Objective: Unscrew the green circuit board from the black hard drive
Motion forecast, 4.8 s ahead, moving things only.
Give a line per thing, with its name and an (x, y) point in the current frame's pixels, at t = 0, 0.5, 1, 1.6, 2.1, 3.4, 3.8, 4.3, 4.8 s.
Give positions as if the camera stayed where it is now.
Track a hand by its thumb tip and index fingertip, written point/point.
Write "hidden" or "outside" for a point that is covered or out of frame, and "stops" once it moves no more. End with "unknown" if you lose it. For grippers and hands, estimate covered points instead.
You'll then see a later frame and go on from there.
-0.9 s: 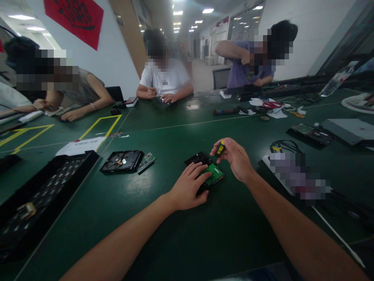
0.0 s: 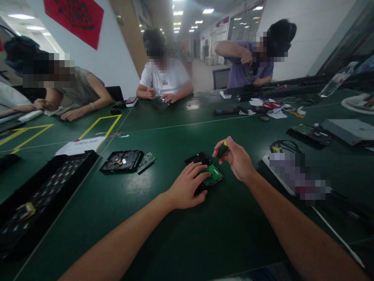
yellow and black screwdriver: (222, 151) (218, 153) (220, 150) (221, 151) (217, 154) (215, 157) (215, 156) (217, 153) (220, 151)
right hand: (229, 137)/(216, 148) (221, 142)/(219, 147) (226, 138)/(216, 147) (227, 139)/(220, 146) (220, 145)/(210, 148) (217, 149)/(215, 152) (218, 147)/(216, 152) (222, 143)/(213, 149) (224, 141)/(213, 145)

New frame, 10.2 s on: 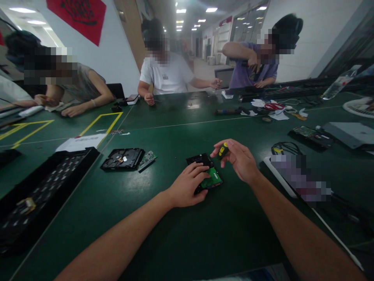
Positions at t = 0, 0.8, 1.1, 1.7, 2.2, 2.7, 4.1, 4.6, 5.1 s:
left hand: (205, 192)/(210, 177) (205, 192)/(211, 177) (205, 191)/(210, 177) (206, 192)/(211, 177) (205, 188)/(211, 175) (204, 187)/(210, 174) (206, 185)/(208, 170) stops
right hand: (227, 141)/(216, 146) (226, 142)/(217, 145) (224, 143)/(218, 147) (221, 146)/(219, 147) (220, 145)/(218, 145) (223, 142)/(219, 146) (221, 146)/(218, 144) (222, 145)/(217, 146) (227, 143)/(217, 147)

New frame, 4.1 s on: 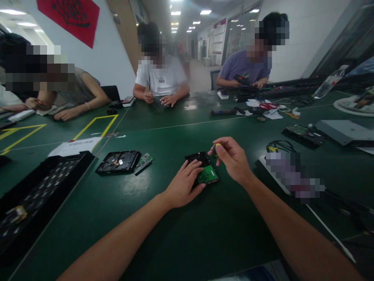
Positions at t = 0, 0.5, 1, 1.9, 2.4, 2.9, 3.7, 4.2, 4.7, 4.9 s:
right hand: (217, 146)/(215, 144) (218, 145)/(214, 146) (223, 143)/(214, 147) (225, 142)/(215, 147) (224, 142)/(215, 147) (217, 145)/(216, 146) (223, 141)/(215, 142) (218, 145)/(218, 144) (222, 142)/(214, 142) (221, 142)/(213, 140)

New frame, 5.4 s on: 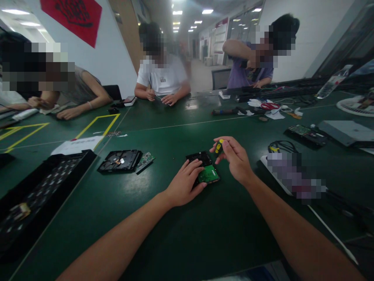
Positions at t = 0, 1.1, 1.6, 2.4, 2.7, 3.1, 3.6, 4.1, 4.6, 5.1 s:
right hand: (224, 142)/(215, 141) (221, 143)/(216, 141) (218, 145)/(214, 145) (216, 147)/(217, 143) (218, 146)/(215, 144) (222, 142)/(216, 139) (223, 143)/(217, 138) (218, 145)/(216, 141) stops

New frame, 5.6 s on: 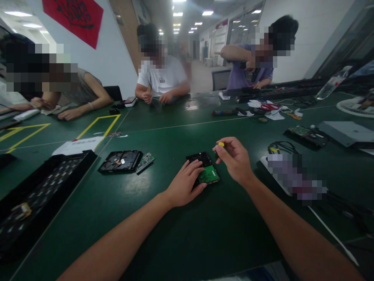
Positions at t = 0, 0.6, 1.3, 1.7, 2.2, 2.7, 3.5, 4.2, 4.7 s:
right hand: (217, 146)/(218, 144) (220, 145)/(218, 142) (225, 143)/(218, 140) (223, 143)/(216, 141) (225, 142)/(217, 142) (226, 142)/(216, 140) (227, 142)/(216, 141) (226, 142)/(216, 142) (220, 146)/(214, 146)

